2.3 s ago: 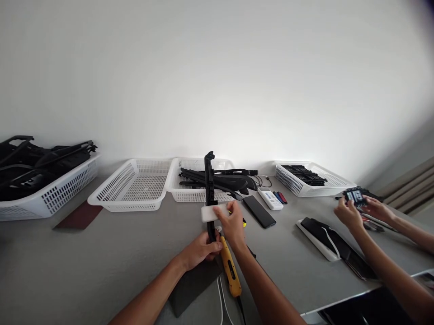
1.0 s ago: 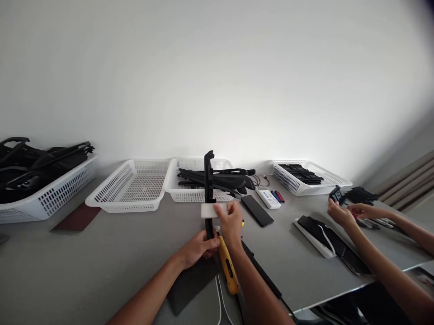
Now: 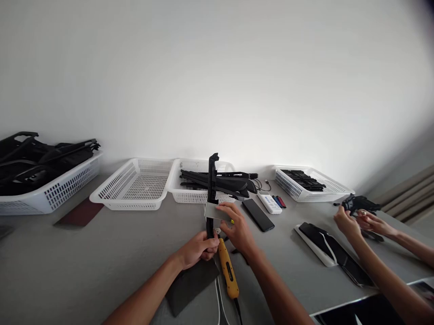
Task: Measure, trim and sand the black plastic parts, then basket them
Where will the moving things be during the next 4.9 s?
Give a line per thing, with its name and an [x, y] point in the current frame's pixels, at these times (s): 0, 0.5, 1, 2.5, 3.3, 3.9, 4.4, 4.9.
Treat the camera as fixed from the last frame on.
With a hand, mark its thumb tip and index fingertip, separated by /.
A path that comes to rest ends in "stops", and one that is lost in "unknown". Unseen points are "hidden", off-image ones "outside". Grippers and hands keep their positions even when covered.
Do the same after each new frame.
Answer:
white and grey sanding block: [217, 211] [215, 211] [213, 208] [210, 207] [218, 219] [219, 220] [215, 226] [215, 221]
left hand: [221, 240]/[212, 242] [221, 237]/[212, 242] [210, 222]/[209, 237] [214, 226]/[211, 239] [216, 237]/[209, 236] [217, 239]/[210, 239] [220, 239]/[212, 240] [221, 242]/[212, 242]
right hand: [223, 223]/[214, 213] [222, 220]/[210, 210] [219, 216]/[209, 205] [221, 219]/[212, 207] [222, 221]/[214, 213] [226, 214]/[223, 214] stops

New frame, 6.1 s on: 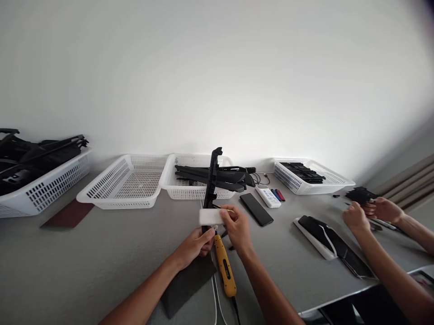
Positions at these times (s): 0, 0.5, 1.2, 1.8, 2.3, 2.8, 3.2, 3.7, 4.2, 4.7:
long black plastic trim part: [210, 193] [202, 193] [206, 194] [209, 193] [210, 193] [207, 206] [202, 217] [201, 224] stops
white and grey sanding block: [212, 217] [216, 222] [212, 219] [210, 212] [212, 215] [222, 201] [224, 219] [217, 229] [218, 224] [215, 210]
left hand: [216, 231]/[207, 243] [217, 230]/[207, 240] [219, 237]/[209, 243] [218, 236]/[207, 243] [219, 236]/[207, 243] [215, 235]/[217, 216] [203, 217]/[207, 210] [201, 217]/[207, 225] [201, 216]/[206, 226] [201, 215]/[213, 229]
right hand: [218, 212]/[218, 213] [223, 232]/[223, 231] [219, 228]/[212, 224] [216, 212]/[212, 208] [220, 218]/[215, 213] [229, 200]/[227, 194] [228, 217]/[224, 213] [215, 230]/[216, 219] [215, 229]/[216, 218] [214, 210]/[216, 201]

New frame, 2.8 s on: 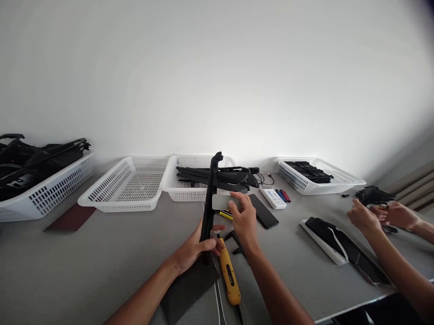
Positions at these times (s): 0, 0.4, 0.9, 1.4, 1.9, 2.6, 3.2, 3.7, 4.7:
long black plastic trim part: [209, 208] [204, 220] [202, 226] [202, 225] [202, 224] [204, 221] [203, 219] [200, 217] [199, 223]
white and grey sanding block: [224, 203] [226, 222] [219, 233] [220, 227] [217, 212] [276, 224] [256, 252] stops
yellow rotary tool: [229, 274] [229, 274] [229, 274] [229, 274] [229, 274] [229, 274] [227, 270] [243, 294] [222, 313]
left hand: [217, 239]/[219, 218] [205, 219]/[209, 212] [202, 219]/[209, 227] [202, 219]/[208, 229] [202, 218]/[215, 232] [205, 220]/[213, 232] [202, 217]/[213, 220] [196, 214]/[211, 217] [198, 215]/[207, 216]
right hand: [232, 202]/[229, 195] [230, 219]/[226, 215] [218, 233]/[218, 221] [217, 232]/[218, 220] [216, 212]/[218, 203] [268, 221]/[262, 219] [224, 282]/[231, 253] outside/[234, 260] outside/[216, 293]

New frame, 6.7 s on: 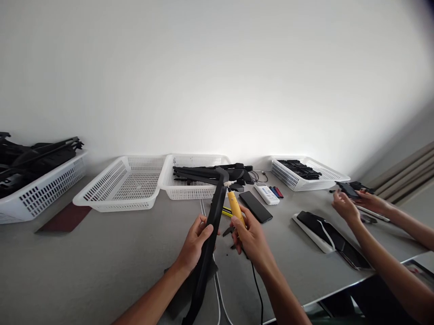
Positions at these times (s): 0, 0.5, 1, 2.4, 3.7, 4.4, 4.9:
long black plastic trim part: [210, 239] [209, 241] [205, 239] [202, 239] stops
yellow rotary tool: [236, 210] [236, 214] [226, 245] hidden [217, 269] [228, 283] [220, 267]
left hand: [215, 224]/[209, 230] [215, 222]/[213, 228] [206, 216]/[208, 226] [197, 216]/[200, 205] stops
right hand: [232, 214]/[232, 204] [229, 217]/[236, 198] [220, 250]/[223, 223] unknown

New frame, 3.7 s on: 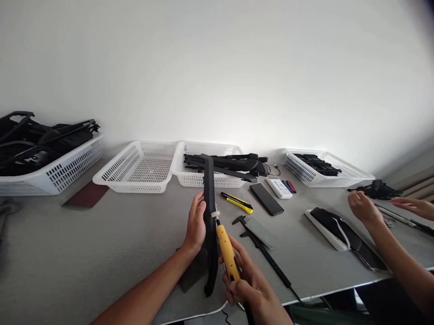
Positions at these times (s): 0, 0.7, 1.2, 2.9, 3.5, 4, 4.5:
long black plastic trim part: [210, 223] [211, 224] [211, 224] [216, 224] [214, 226] [214, 227] [220, 230]
yellow rotary tool: [227, 253] [237, 267] [230, 251] hidden [230, 260] [230, 263] [238, 231]
left hand: [204, 200]/[207, 193] [204, 200]/[207, 194] [205, 202]/[209, 194] [214, 204]/[218, 195] [209, 202]/[213, 194] [206, 202]/[214, 195] [221, 213]/[226, 201]
right hand: [228, 281]/[225, 240] [229, 273]/[229, 270] [226, 261]/[226, 260] unknown

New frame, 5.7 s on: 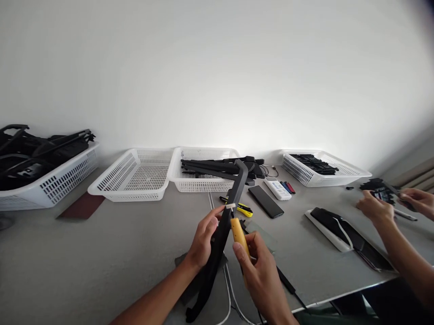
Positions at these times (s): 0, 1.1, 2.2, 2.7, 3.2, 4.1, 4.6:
long black plastic trim part: [220, 237] [210, 236] [201, 227] [201, 217] [203, 216] [161, 282] [204, 253]
yellow rotary tool: [239, 238] [233, 292] [228, 244] [231, 243] [230, 243] [234, 250] [234, 250]
black caliper: [281, 275] [281, 275] [281, 275] [281, 275] [281, 275] [289, 262] [297, 250]
left hand: [216, 216]/[227, 207] [198, 204]/[212, 201] [199, 202]/[197, 194] [203, 208]/[198, 199] [206, 204]/[207, 206] [159, 262]/[170, 259] [214, 245]/[204, 250]
right hand: [235, 241]/[240, 250] [226, 298]/[237, 303] [227, 252]/[227, 240] [232, 253]/[232, 237] [234, 250]/[228, 239] unknown

